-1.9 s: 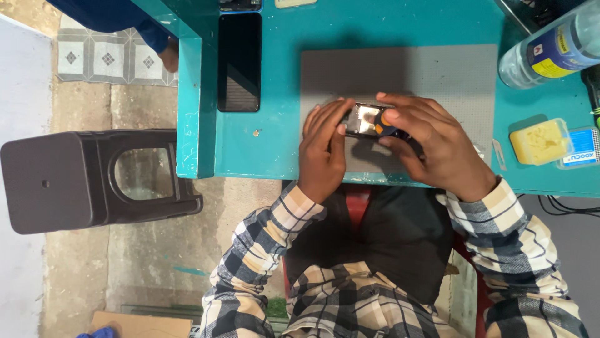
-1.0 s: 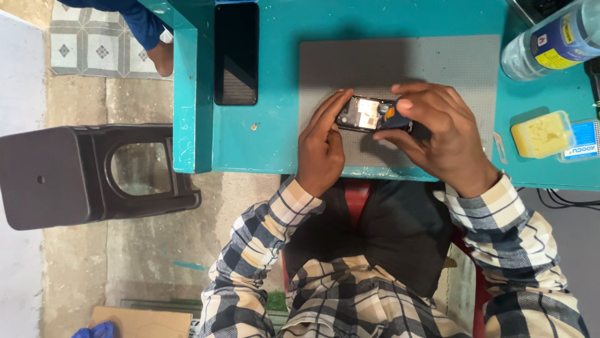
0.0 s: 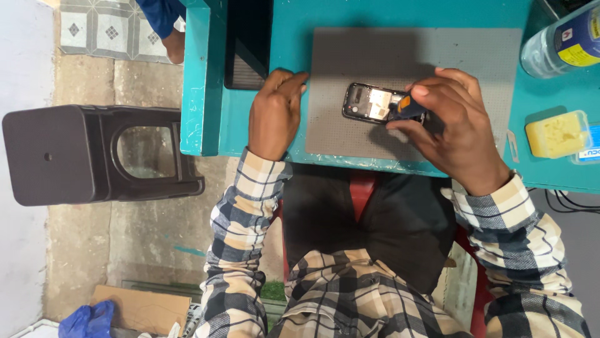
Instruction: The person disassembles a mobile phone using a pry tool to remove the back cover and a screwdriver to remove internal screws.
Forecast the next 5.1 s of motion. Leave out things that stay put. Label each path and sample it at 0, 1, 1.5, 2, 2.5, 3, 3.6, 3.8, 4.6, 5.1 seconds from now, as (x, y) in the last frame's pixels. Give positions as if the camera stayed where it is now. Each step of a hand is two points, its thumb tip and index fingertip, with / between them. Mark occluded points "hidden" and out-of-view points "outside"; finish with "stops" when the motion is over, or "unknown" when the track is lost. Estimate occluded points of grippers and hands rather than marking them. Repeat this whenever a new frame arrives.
left hand: (301, 88)/(306, 75) (305, 85)/(300, 80) (316, 88)/(308, 85) (341, 106)/(337, 98) (339, 107)/(342, 99) (344, 112)/(346, 104) (340, 114)/(352, 108) (343, 117)/(353, 109) stops
right hand: (390, 128)/(415, 86) (392, 129)/(414, 87) (394, 126)/(417, 83) (398, 124)/(417, 81) (394, 124)/(417, 78) (396, 129)/(416, 80) (399, 121)/(414, 76) (391, 119)/(412, 75) stops

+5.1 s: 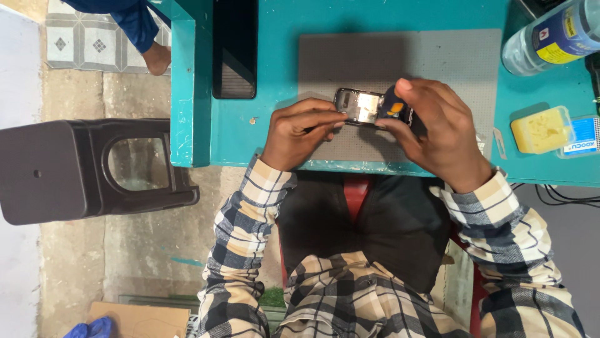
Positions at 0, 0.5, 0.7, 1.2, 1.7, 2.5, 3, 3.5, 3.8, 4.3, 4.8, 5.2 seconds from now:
dark blue and orange screwdriver: (393, 105) (390, 108) (387, 110) (393, 105) (393, 109) (398, 110) (422, 114) (413, 123) (413, 122) (408, 129) (405, 119) (419, 107)
left hand: (336, 124)/(346, 114) (339, 126)/(346, 115) (340, 127)/(345, 114) (339, 125)/(346, 108) (360, 136)/(360, 116) (361, 140)/(365, 110) (362, 137)/(360, 93) (362, 138)/(358, 92) (362, 137)/(357, 91) (359, 137)/(357, 93) (363, 139)/(360, 96) (356, 131)/(362, 92)
right hand: (379, 124)/(400, 77) (378, 127)/(395, 88) (384, 130)/(396, 91) (386, 128)/(403, 84) (384, 129)/(401, 87) (379, 126)/(408, 85) (397, 130)/(451, 89) (390, 138)/(435, 101) (391, 138)/(428, 99) (397, 136)/(423, 115) (391, 131)/(428, 98) (405, 117)/(453, 80)

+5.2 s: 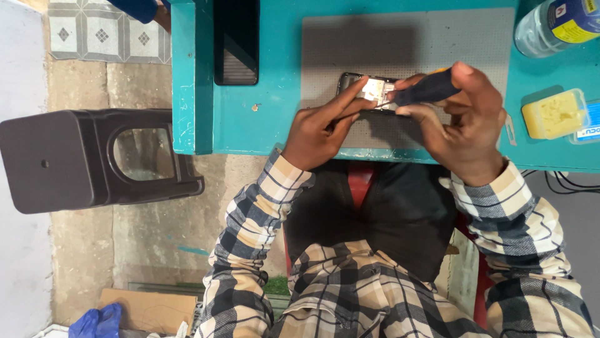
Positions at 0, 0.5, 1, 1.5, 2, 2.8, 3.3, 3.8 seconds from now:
dark blue and orange screwdriver: (421, 90) (409, 80) (380, 29) (369, 16) (363, 21) (349, 46) (343, 49) (344, 47)
left hand: (356, 118)/(362, 76) (327, 112)/(340, 65) (318, 108)/(319, 52) (317, 107)/(314, 51) (315, 101)/(314, 54) stops
right hand: (406, 102)/(457, 60) (391, 92)/(443, 50) (368, 48)/(406, 1) (358, 38)/outside (353, 46)/outside (348, 73)/(355, 18) (340, 76)/(343, 22) (344, 76)/(346, 23)

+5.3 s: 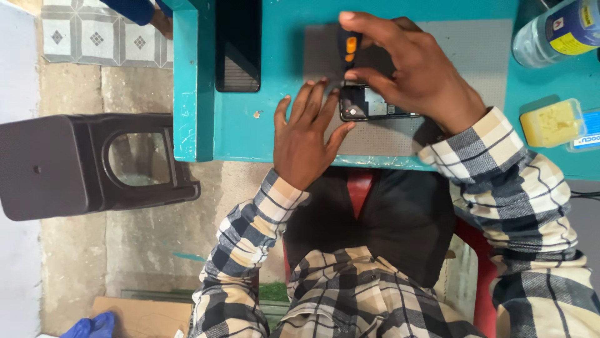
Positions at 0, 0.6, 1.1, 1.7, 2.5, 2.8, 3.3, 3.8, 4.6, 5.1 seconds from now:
small black keypad phone: (379, 103) (383, 100) (381, 101) (379, 101) (377, 100) (377, 99) (378, 100) (380, 98) (370, 91) (368, 84)
dark blue and orange screwdriver: (349, 51) (355, 46) (353, 45) (346, 45) (348, 46) (342, 51) (362, 35) (427, 20) (445, 59) (470, 53)
left hand: (356, 128)/(335, 92) (355, 128)/(346, 77) (354, 128)/(345, 80) (354, 129)/(344, 77) (354, 129)/(344, 74) (354, 130)/(344, 76) (355, 130)/(345, 80) (354, 125)/(344, 78) (349, 110)/(332, 63) (347, 106)/(328, 64)
right hand: (343, 80)/(345, 21) (351, 78)/(353, 16) (346, 78)/(351, 11) (342, 82)/(345, 19) (340, 80)/(350, 20) (340, 85)/(347, 26) (352, 67)/(379, 4) (426, 49)/(435, 1) (433, 84)/(444, 28) (460, 65)/(479, 19)

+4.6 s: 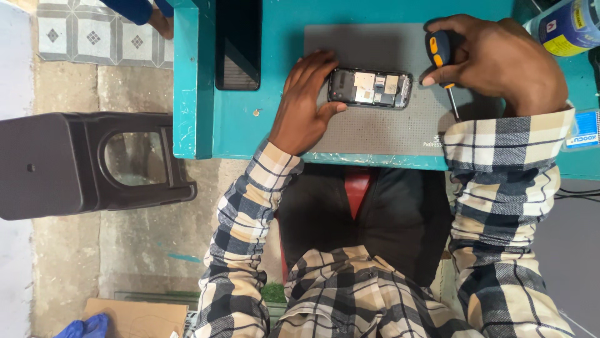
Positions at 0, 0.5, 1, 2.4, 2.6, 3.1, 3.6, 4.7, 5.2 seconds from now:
small black keypad phone: (370, 88) (368, 82) (369, 82) (374, 98) (373, 99) (364, 127) (365, 138) (378, 89) (349, 68)
dark blue and orange screwdriver: (442, 58) (465, 53) (454, 70) (454, 70) (454, 70) (454, 70) (454, 70) (454, 70) (459, 64)
left hand: (350, 107)/(333, 61) (348, 103)/(329, 61) (347, 102)/(329, 59) (354, 125)/(344, 67) (354, 125)/(344, 67) (350, 127)/(362, 116) (350, 128)/(371, 113) (359, 127)/(351, 70) (341, 100)/(323, 57)
right hand: (430, 82)/(441, 29) (456, 65)/(474, 21) (400, 106)/(409, 64) (378, 128)/(374, 111) (378, 129)/(373, 113) (384, 129)/(380, 112) (387, 125)/(387, 122) (391, 111)/(403, 78) (426, 114)/(441, 93)

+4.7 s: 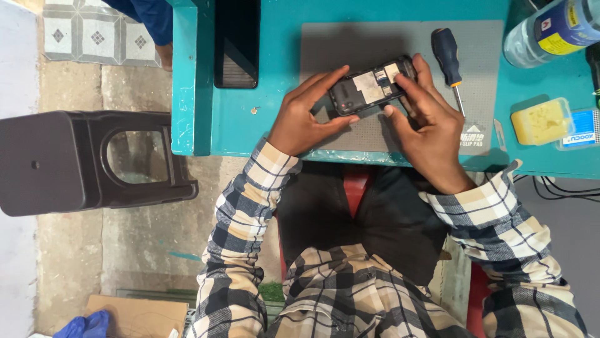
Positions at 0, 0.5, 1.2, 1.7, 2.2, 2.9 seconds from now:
small black keypad phone: (372, 85) (343, 66) outside outside outside (314, 3)
dark blue and orange screwdriver: (448, 65) (452, 60) (469, 58) (481, 57) stops
left hand: (356, 125)/(347, 68) (338, 99)/(319, 56) (315, 29)/outside (305, 24)/outside (307, 14)/outside (352, 123)/(359, 112)
right hand: (387, 109)/(397, 75) (422, 111)/(436, 90) (480, 97)/(481, 96) (483, 101)/(485, 107) (472, 93)/(490, 91) (458, 95)/(473, 89)

